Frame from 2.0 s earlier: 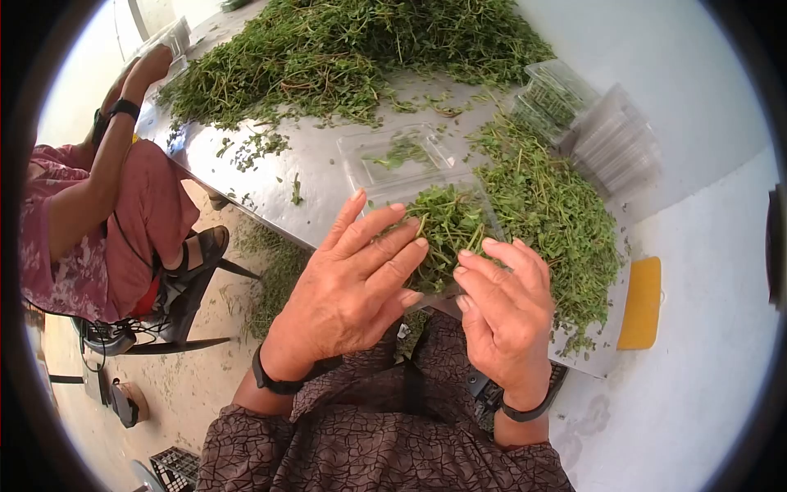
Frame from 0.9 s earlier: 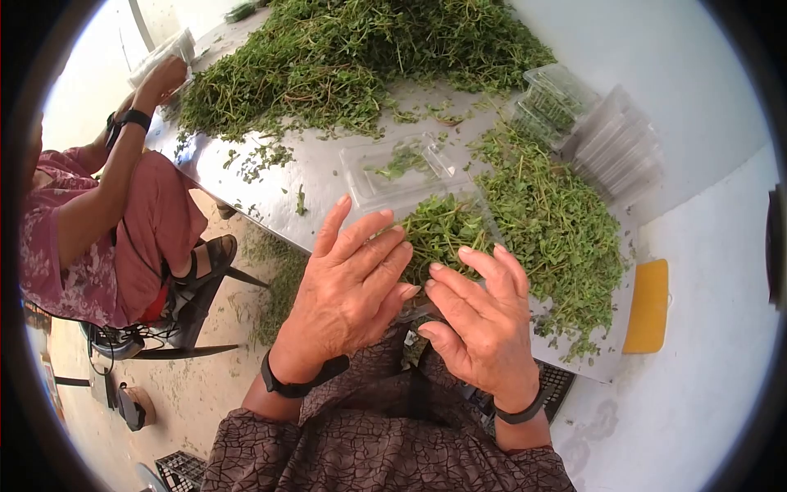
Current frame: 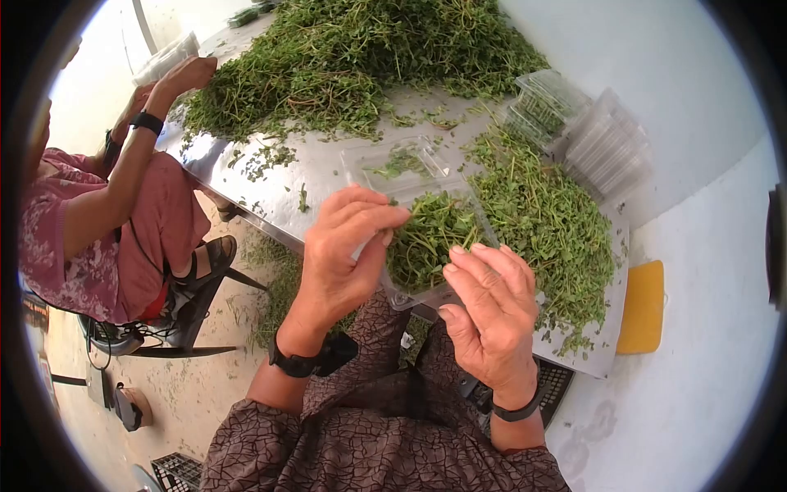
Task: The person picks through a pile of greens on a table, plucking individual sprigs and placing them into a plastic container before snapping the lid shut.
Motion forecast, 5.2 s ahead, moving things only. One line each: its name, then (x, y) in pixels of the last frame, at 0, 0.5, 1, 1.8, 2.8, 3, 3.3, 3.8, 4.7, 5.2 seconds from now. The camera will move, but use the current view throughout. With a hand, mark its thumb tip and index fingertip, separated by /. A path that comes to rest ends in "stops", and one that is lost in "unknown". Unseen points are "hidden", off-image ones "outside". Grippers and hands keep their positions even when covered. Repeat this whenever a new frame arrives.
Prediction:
small green sprig: (392, 219) (376, 217) (383, 231) (430, 362) (418, 380) (389, 378) (350, 317) hidden hidden hidden
left hand: (377, 234)/(401, 210) (372, 235)/(390, 204) (373, 247)/(389, 216) (406, 356)/(433, 338) (398, 374)/(405, 370) (377, 367)/(382, 370) (329, 304)/(346, 294) (376, 256)/(389, 235) (409, 270)/(415, 232) (402, 254)/(411, 251)
right hand: (441, 306)/(450, 269) (420, 298)/(431, 269) (423, 281)/(440, 243) (448, 361)/(446, 349) (434, 374)/(430, 363) (489, 322)/(486, 317) (424, 252)/(433, 231) (477, 285)/(482, 273) (463, 275)/(465, 242) (495, 278)/(499, 254)

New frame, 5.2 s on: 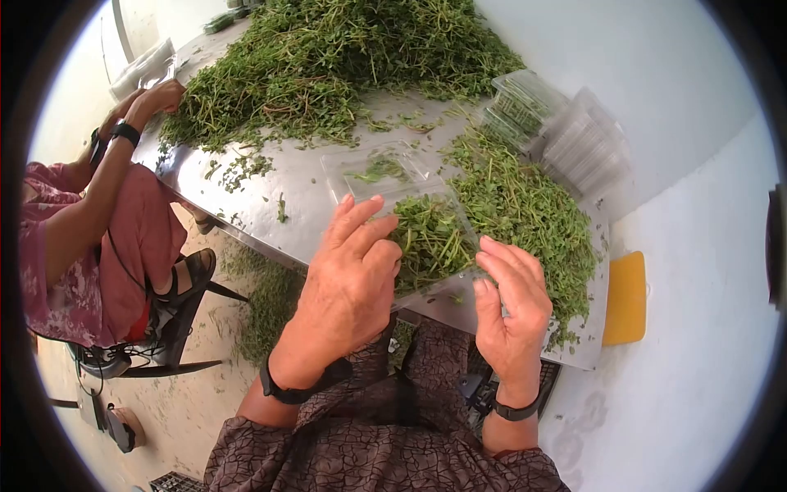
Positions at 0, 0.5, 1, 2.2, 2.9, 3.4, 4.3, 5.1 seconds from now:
left hand: (385, 262)/(394, 258) (394, 270)/(405, 260) (393, 261)/(399, 257) (416, 300)/(416, 266) (394, 303)/(400, 248) (427, 287)/(416, 239) (390, 301)/(393, 264) (377, 294)/(389, 258)
right hand: (479, 280)/(482, 257) (431, 267)/(422, 241) (423, 268)/(425, 265) (459, 282)/(468, 268) (440, 301)/(445, 272) (447, 297)/(456, 269) (558, 240)/(564, 227) (589, 214)/(588, 215)

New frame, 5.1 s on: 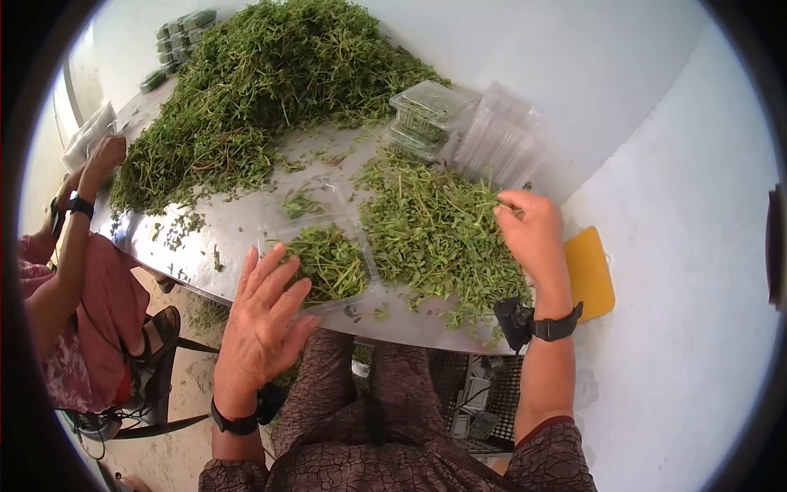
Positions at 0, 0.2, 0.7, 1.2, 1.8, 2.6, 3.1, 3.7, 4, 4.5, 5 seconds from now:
leafy green sprig with long stem: (489, 204) (483, 214) (437, 298) (389, 331) (359, 364) (374, 383) (372, 389) (371, 409) (361, 402) (357, 373) (336, 311)
left hand: (305, 322)/(306, 287) (308, 325)/(307, 290) (399, 341)/(403, 295) (389, 346)/(393, 310) (354, 363)/(368, 361) (366, 403)/(365, 416) (363, 410)/(359, 408) (363, 417)/(367, 408) (347, 368)/(369, 387) (349, 358)/(373, 361) (342, 316)/(353, 322)
right hand: (500, 205)/(501, 205) (502, 220)/(499, 218) (451, 301)/(437, 296) (387, 358)/(384, 349) (376, 392)/(352, 373) (379, 405)/(365, 389) (379, 412)/(379, 408) (389, 403)/(386, 403) (366, 411)/(352, 410) (372, 374)/(364, 360) (403, 372)/(408, 349)

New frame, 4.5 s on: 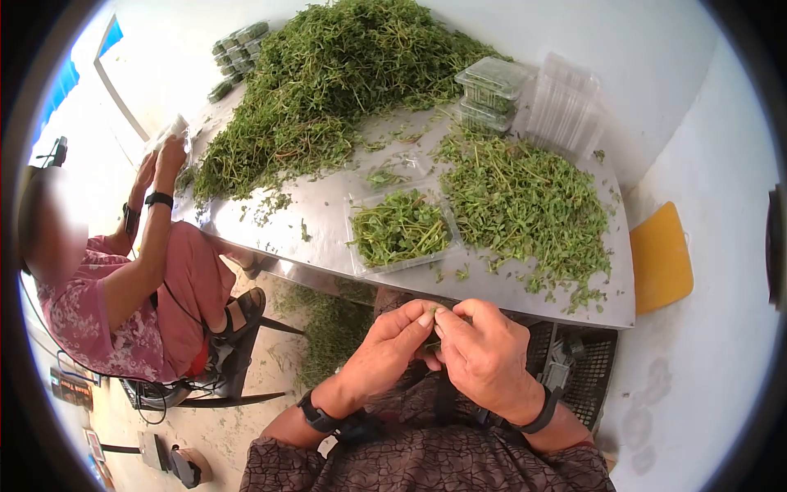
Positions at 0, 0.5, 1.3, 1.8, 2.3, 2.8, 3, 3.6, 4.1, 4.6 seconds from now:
leafy green sprig with long stem: (434, 330) (416, 262) hidden hidden hidden hidden hidden hidden hidden hidden
left hand: (427, 314)/(451, 318) (422, 267)/(432, 274) (408, 250)/(432, 222) (410, 244)/(425, 234) (419, 250)/(429, 229) (413, 268)/(416, 236) (393, 277)/(395, 243) (378, 274)/(380, 236) (372, 280)/(374, 250) (388, 288)/(384, 252)
right hand: (449, 332)/(441, 314) (479, 328)/(485, 302) (491, 347)/(495, 335) (482, 355)/(487, 347) (480, 364)/(483, 356) (470, 285)/(474, 229) (444, 258)/(449, 210) (440, 254)/(440, 208) (427, 259)/(428, 221) (424, 272)/(423, 243)

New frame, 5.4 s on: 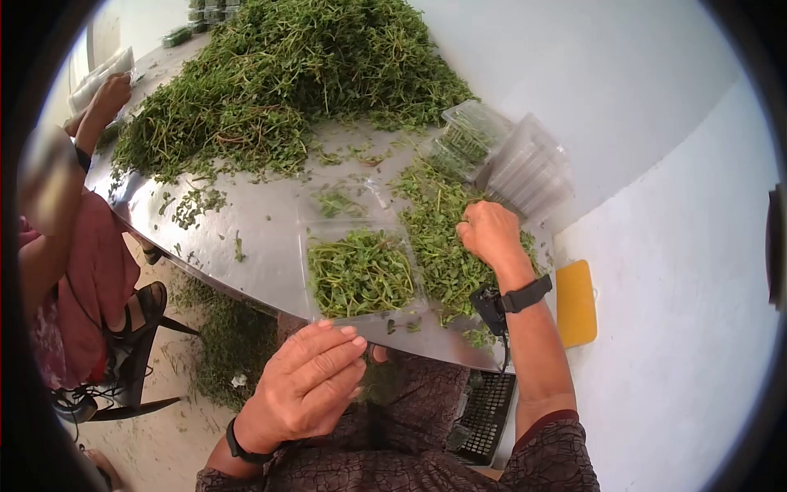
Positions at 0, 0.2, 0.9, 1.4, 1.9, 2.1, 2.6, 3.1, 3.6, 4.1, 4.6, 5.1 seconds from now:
green sprig with brownish stem: hidden hidden hidden hidden (518, 241) (505, 282) (409, 371) (413, 381) (418, 387) (411, 390) (428, 391) (379, 271)
left hand: (350, 387)/(358, 367) (346, 388)/(354, 370) (368, 397)/(383, 383) (373, 399)/(382, 385) (402, 402)/(418, 381) (415, 385)/(431, 339) (421, 364)/(442, 346) (408, 364)/(438, 354) (421, 382)/(438, 392) (407, 373)/(430, 390) (424, 389)/(441, 380) (386, 272)/(410, 266)
right hand: (458, 227)/(470, 223) (483, 212)/(488, 219) (483, 235)/(494, 240) (487, 225)/(494, 229) (524, 227)/(517, 236) (510, 273)/(501, 281) (415, 388)/(410, 378) (423, 392)/(416, 387) (430, 396)/(432, 391) (473, 386)/(461, 389) (446, 393)/(453, 383) (428, 418)/(431, 415)

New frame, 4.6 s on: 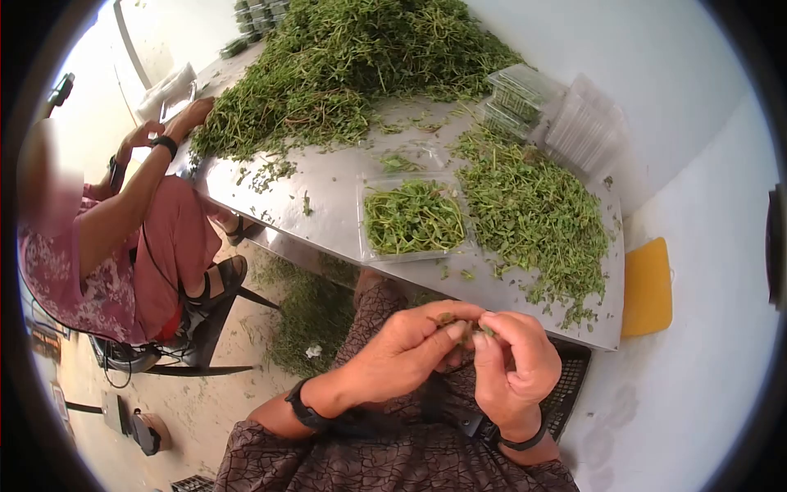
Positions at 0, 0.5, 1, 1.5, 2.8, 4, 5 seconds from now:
green sprig with brownish stem: (464, 328) (414, 200) hidden hidden hidden hidden hidden
left hand: (461, 327)/(483, 323) (421, 203)/(445, 197) (421, 208)/(469, 195) (390, 227)/(433, 191) (416, 265)/(426, 222) (408, 274)/(416, 239) (390, 270)/(402, 236)
right hand: (481, 332)/(485, 317) (473, 374)/(477, 370) (476, 375)/(480, 373) (481, 367)/(483, 360) (425, 272)/(437, 233) (438, 221)/(445, 193) (447, 268)/(446, 225)

